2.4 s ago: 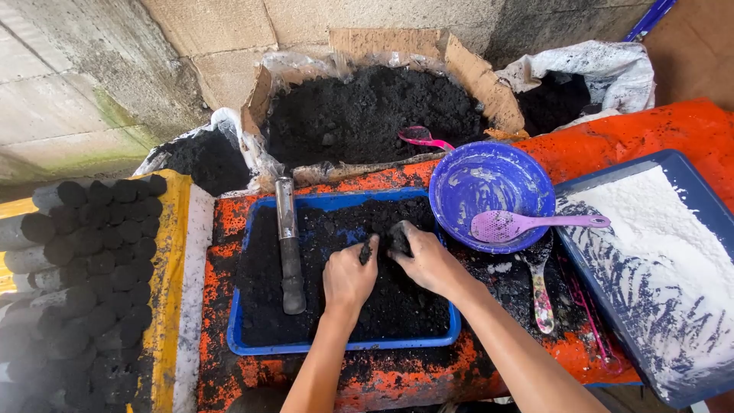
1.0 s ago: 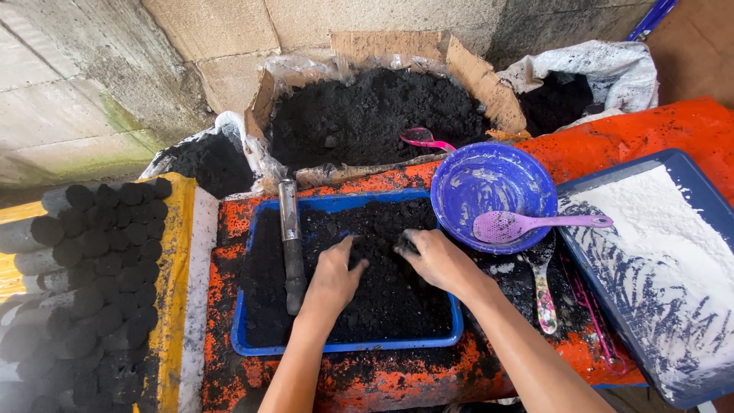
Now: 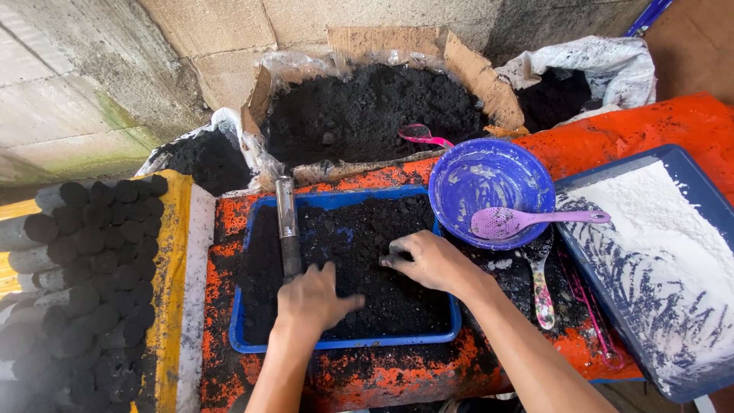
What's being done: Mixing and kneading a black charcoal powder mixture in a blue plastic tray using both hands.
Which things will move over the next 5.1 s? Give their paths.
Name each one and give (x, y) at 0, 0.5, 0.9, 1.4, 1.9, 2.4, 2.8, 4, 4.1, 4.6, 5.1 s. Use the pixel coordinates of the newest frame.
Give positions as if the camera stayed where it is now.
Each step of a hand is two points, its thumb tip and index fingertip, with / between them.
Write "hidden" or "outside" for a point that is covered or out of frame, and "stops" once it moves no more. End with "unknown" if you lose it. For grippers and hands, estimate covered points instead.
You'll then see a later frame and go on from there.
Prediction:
left hand: (362, 301)/(329, 275) (359, 334)/(338, 296) (354, 260)/(343, 265) (357, 254)/(355, 266) (397, 260)/(359, 247) (356, 245)/(364, 249) (360, 241)/(357, 240) (358, 238)/(354, 238) (359, 235)/(352, 250) (382, 256)/(369, 226) (376, 258)/(364, 250)
right hand: (392, 262)/(389, 262) (390, 268)/(396, 270) (396, 272)/(390, 255) (401, 265)/(393, 245) (372, 308)/(387, 237) (377, 261)/(376, 247) (377, 249)/(382, 231) (387, 253)/(386, 231) (390, 257)/(389, 227) (386, 243)/(389, 230) (387, 248)/(392, 237)

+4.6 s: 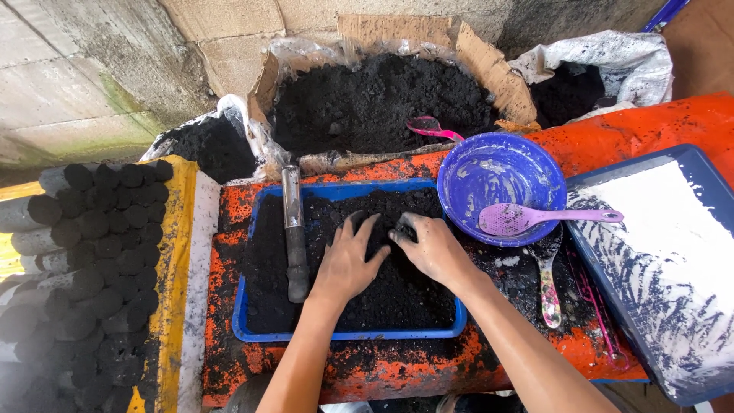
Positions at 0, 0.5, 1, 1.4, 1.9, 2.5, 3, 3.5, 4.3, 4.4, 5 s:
left hand: (389, 248)/(376, 217) (382, 250)/(370, 241) (414, 267)/(376, 213) (406, 270)/(404, 242) (385, 239)/(380, 245) (384, 246)/(372, 241) (405, 269)/(402, 240) (386, 232)/(375, 225) (373, 223)/(368, 234) (372, 221)/(368, 237) (380, 259)/(378, 236)
right hand: (394, 235)/(397, 222) (395, 240)/(399, 229) (399, 240)/(396, 215) (401, 236)/(400, 208) (399, 230)/(398, 211) (405, 232)/(400, 212) (398, 224)/(399, 202) (403, 238)/(401, 218) (407, 279)/(393, 241) (409, 270)/(398, 239) (393, 260)/(394, 260)

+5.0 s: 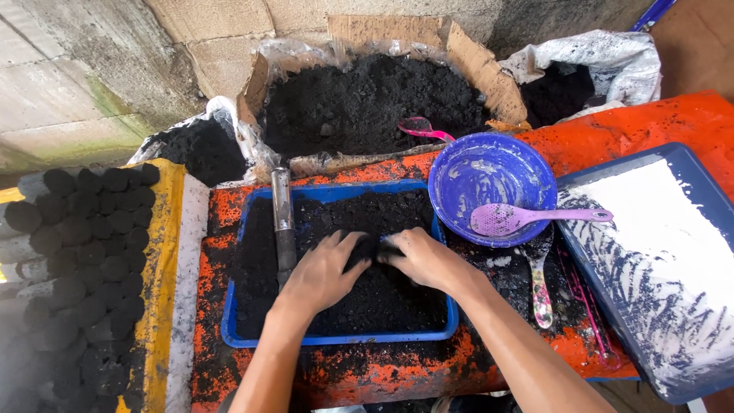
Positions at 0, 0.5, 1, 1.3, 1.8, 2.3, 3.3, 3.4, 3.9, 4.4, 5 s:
left hand: (368, 261)/(366, 238) (372, 301)/(367, 257) (346, 299)/(352, 253) (344, 259)/(339, 244) (344, 236)/(331, 233) (352, 329)/(341, 269) (363, 256)/(357, 250) (356, 255)/(351, 234) (411, 271)/(406, 239) (359, 227)/(324, 200) (356, 242)/(355, 219)
right hand: (382, 261)/(383, 262) (385, 253)/(391, 255) (383, 255)/(385, 248) (376, 258)/(383, 256) (365, 300)/(350, 280) (371, 290)/(358, 281) (389, 250)/(383, 231) (393, 253)/(386, 232) (387, 233)/(393, 205) stops

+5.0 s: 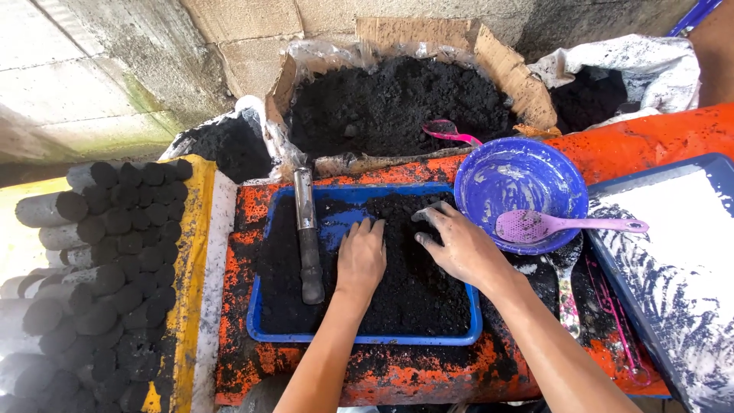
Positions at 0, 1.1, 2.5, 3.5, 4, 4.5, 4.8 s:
left hand: (380, 244)/(380, 221) (401, 249)/(398, 246) (397, 257)/(394, 241) (374, 240)/(365, 243) (395, 259)/(379, 234) (469, 281)/(433, 243) (400, 411)/(374, 371)
right hand: (417, 236)/(424, 211) (417, 238)/(422, 215) (411, 266)/(416, 230) (395, 271)/(395, 251) (417, 249)/(419, 228) (413, 260)/(413, 229) (414, 273)/(416, 236)

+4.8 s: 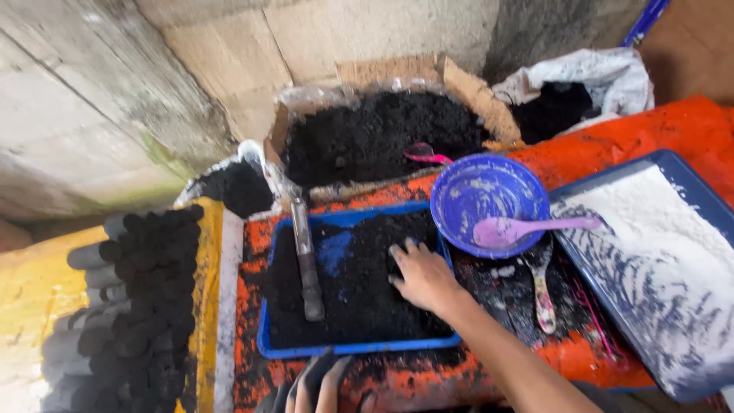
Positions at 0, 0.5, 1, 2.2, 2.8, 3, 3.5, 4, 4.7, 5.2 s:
metal cylindrical briquette mold: (306, 259) (306, 235) (297, 237) stops
left hand: (373, 388)/(350, 358) (373, 309)/(354, 259) (364, 267)/(362, 290) (392, 284)/(375, 292) (387, 271)/(357, 246) (396, 257)/(369, 234) (364, 251)/(366, 262) (373, 255)/(371, 274) (370, 248)/(376, 274) (368, 248)/(375, 268)
right hand: (392, 278)/(392, 246) (389, 301)/(369, 261) (376, 266)/(388, 237) (396, 253)/(399, 249) (389, 327)/(393, 241) (370, 283)/(381, 236) (388, 251)/(386, 254) (387, 252)/(395, 242) (385, 247)/(395, 247) (388, 255)/(389, 238)

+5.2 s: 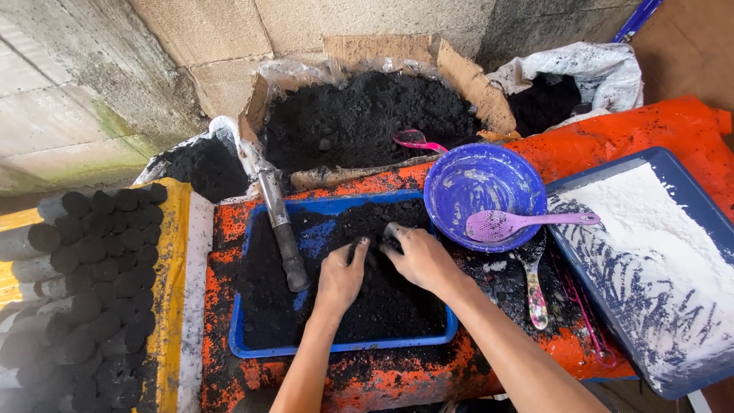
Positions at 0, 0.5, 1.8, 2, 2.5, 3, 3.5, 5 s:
left hand: (362, 244)/(368, 267) (364, 238)/(361, 252) (363, 256)/(356, 237) (366, 252)/(364, 248) (365, 244)/(364, 241) (371, 249)/(354, 232) (369, 256)/(362, 264) (393, 317)/(365, 244)
right hand: (384, 253)/(384, 234) (389, 246)/(389, 232) (393, 274)/(389, 258) (390, 253)/(393, 240) (382, 249)/(383, 247) (379, 248)/(385, 238) (396, 269)/(397, 254) (415, 324)/(390, 261)

